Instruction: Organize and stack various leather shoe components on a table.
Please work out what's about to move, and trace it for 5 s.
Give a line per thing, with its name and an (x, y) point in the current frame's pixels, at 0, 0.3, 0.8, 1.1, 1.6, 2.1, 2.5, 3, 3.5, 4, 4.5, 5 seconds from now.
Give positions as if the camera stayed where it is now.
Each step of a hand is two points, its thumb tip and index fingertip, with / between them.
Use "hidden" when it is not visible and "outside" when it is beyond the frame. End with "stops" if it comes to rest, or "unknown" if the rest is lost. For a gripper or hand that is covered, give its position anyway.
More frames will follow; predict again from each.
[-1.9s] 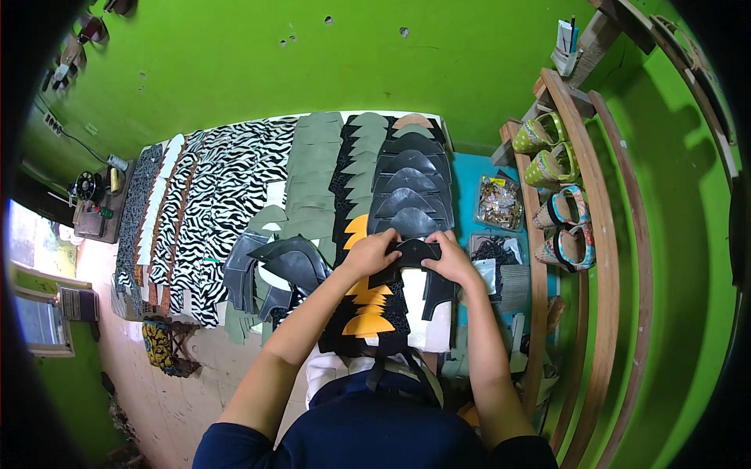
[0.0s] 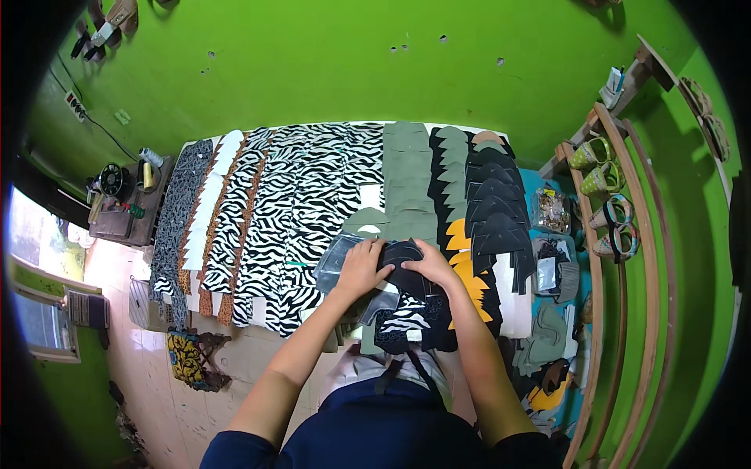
stack of black leather toe caps: (402, 263) (419, 254) (434, 213) (429, 211) stops
black leather toe cap with white backing: (384, 285) (384, 285) (384, 285) (384, 285) (384, 285) (380, 261) (437, 204) stops
black U-shaped leather upper: hidden hidden hidden hidden hidden hidden (355, 251) (370, 253) (367, 262) (487, 261) (511, 258) (510, 253)
left hand: (390, 268)/(382, 240) (405, 254)/(396, 236) (422, 219)/(413, 206) (404, 220)/(404, 208) (360, 268)/(368, 252) (370, 256)/(369, 240) (402, 243)/(404, 224) (360, 263)/(364, 246) (357, 274)/(358, 251) (467, 270)/(466, 247) (486, 270)/(485, 252) (470, 260)/(469, 245)
right hand: (402, 267)/(407, 240) (421, 257)/(417, 236) (433, 215)/(430, 194) (431, 217)/(434, 191) (372, 284)/(383, 257) (379, 266)/(387, 253) (440, 207)/(448, 197) (374, 266)/(378, 249) (371, 274)/(372, 252) (482, 268)/(484, 250) (497, 269)/(498, 254) (483, 249)/(483, 240)

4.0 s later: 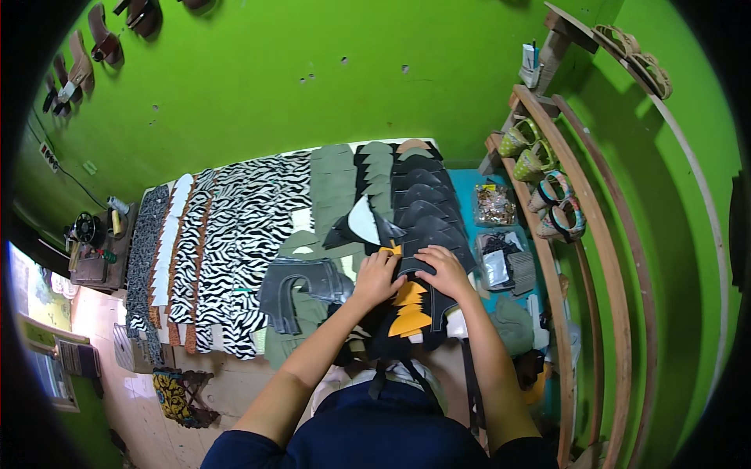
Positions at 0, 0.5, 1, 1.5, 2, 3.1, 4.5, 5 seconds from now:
black leather toe cap with white backing: (363, 222) (363, 222) (363, 222) (361, 220) (359, 221) (433, 253) stops
black U-shaped leather upper: (412, 265) (436, 260) (464, 283) stops
left hand: (404, 278)/(399, 255) (428, 275)/(423, 258) (409, 268)/(406, 253) (356, 257)/(352, 238) (350, 258)/(351, 238) (418, 264)/(409, 265) (344, 281)/(340, 271) (295, 291)/(277, 269)
right hand: (419, 273)/(418, 256) (440, 272)/(439, 258) (420, 255)/(419, 246) (364, 237)/(371, 219) (363, 245)/(368, 227) (447, 254)/(446, 241) (375, 275)/(376, 270) (316, 286)/(331, 262)

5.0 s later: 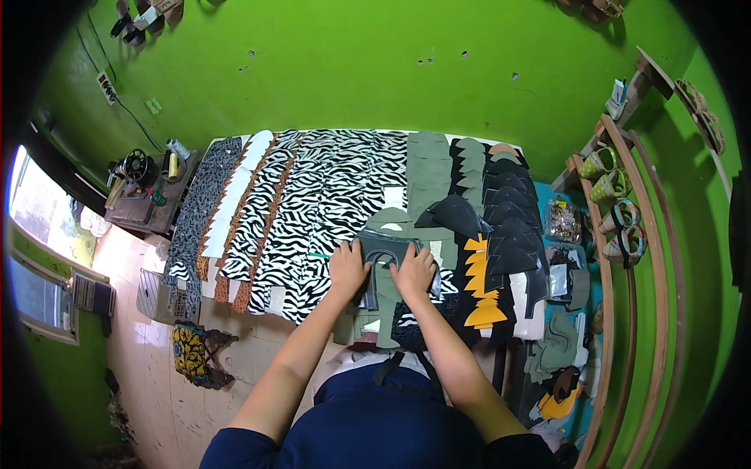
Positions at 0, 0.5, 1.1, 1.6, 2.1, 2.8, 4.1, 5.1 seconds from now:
black U-shaped leather upper: (383, 245) (391, 243) (517, 263) (531, 274) (532, 270) (546, 285) stops
black leather toe cap: hidden hidden hidden hidden hidden (458, 204) (523, 271) (521, 268)
left hand: (369, 266)/(354, 241) (376, 261)/(362, 230) (484, 284)/(488, 255) (502, 295)/(504, 273) (504, 295)/(500, 275) (448, 232)/(443, 208) (501, 296)/(505, 277) (470, 290)/(473, 275)
right hand: (391, 265)/(413, 244) (406, 258)/(422, 239) (511, 277)/(518, 263) (522, 292)/(528, 280) (510, 296)/(516, 278) (458, 236)/(465, 223) (521, 282)/(525, 268) (497, 286)/(493, 272)

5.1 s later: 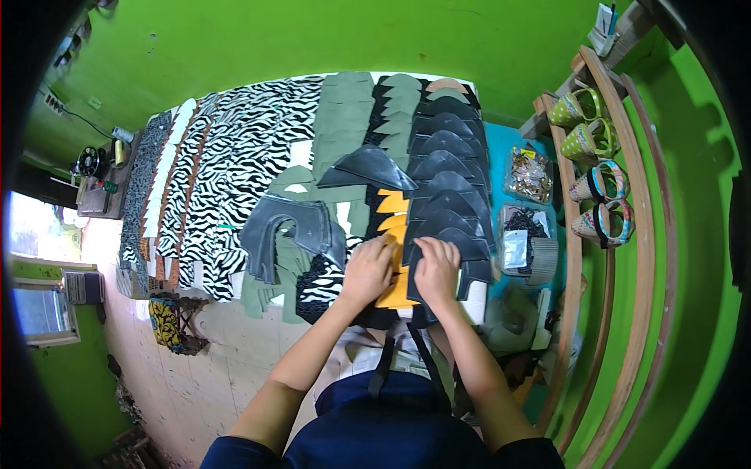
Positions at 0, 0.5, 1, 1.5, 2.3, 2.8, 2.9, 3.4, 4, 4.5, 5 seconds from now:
black U-shaped leather upper: (286, 211) (291, 213) (292, 209) (296, 205) (432, 239) (444, 249) (442, 251) (439, 251) (421, 286) stops
left hand: (390, 261)/(393, 244) (277, 230)/(262, 209) (275, 230)/(260, 203) (281, 225)/(265, 203) (391, 253)/(388, 250) (414, 264)/(408, 254) (413, 269)/(407, 255) (440, 275)/(445, 248) (414, 236)/(412, 216) (361, 184)/(366, 163) (355, 179)/(364, 167)
right hand: (426, 258)/(420, 241) (307, 238)/(317, 213) (305, 235)/(320, 213) (308, 231)/(308, 216) (464, 246)/(471, 232) (477, 270)/(483, 254) (473, 272)/(478, 257) (446, 271)/(454, 248) (428, 240)/(434, 226) (383, 189)/(382, 169) (388, 182)/(385, 169)

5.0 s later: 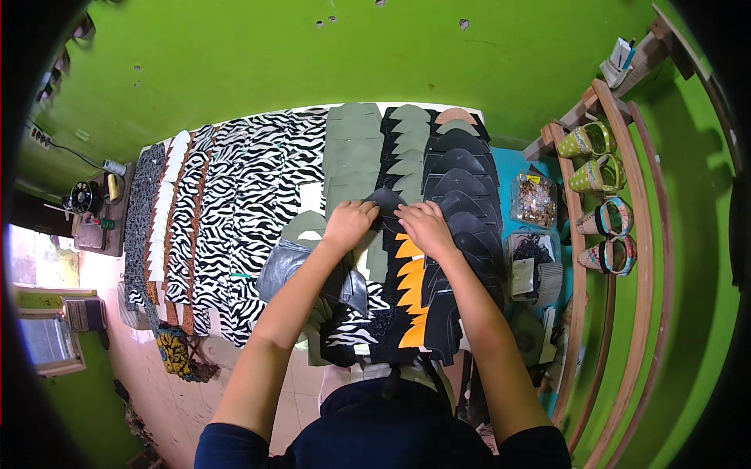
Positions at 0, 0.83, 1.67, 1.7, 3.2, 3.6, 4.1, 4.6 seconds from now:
black leather toe cap: (385, 202) (456, 283) (463, 277) (463, 277) (470, 293) stops
black U-shaped leather upper: (289, 258) (289, 258) (289, 258) (289, 258) (289, 258) (307, 261) (305, 258) (292, 266)
left hand: (367, 221)/(375, 207) (428, 303)/(445, 283) (441, 312)/(447, 288) (443, 313)/(446, 288) (354, 289)/(345, 270) (295, 275)/(278, 254) (294, 274)/(282, 250) (292, 274)/(264, 240)
right hand: (402, 224)/(398, 210) (473, 292)/(459, 282) (463, 313)/(466, 293) (461, 314)/(466, 293) (395, 295)/(396, 281) (333, 276)/(340, 259) (324, 277)/(339, 256) (315, 280)/(323, 254)

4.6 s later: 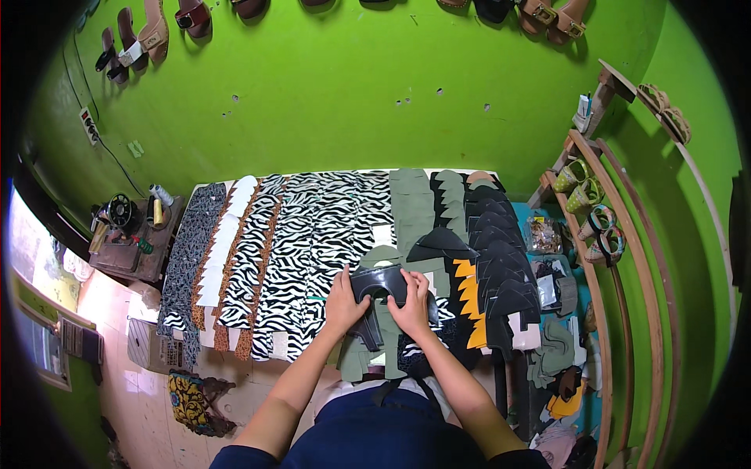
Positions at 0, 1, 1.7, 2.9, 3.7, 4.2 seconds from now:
black U-shaped leather upper: (378, 281) (463, 278) (504, 305) (502, 308) (523, 304) (523, 304)
left hand: (367, 297)/(346, 266) (430, 302)/(418, 279) (475, 331)/(468, 318) (493, 335)/(489, 316) (437, 283)/(440, 269) (421, 260)/(423, 245)
right hand: (392, 297)/(404, 271) (477, 298)/(488, 280) (510, 322)/(517, 306) (499, 332)/(502, 312) (470, 280)/(465, 273) (433, 257)/(437, 244)

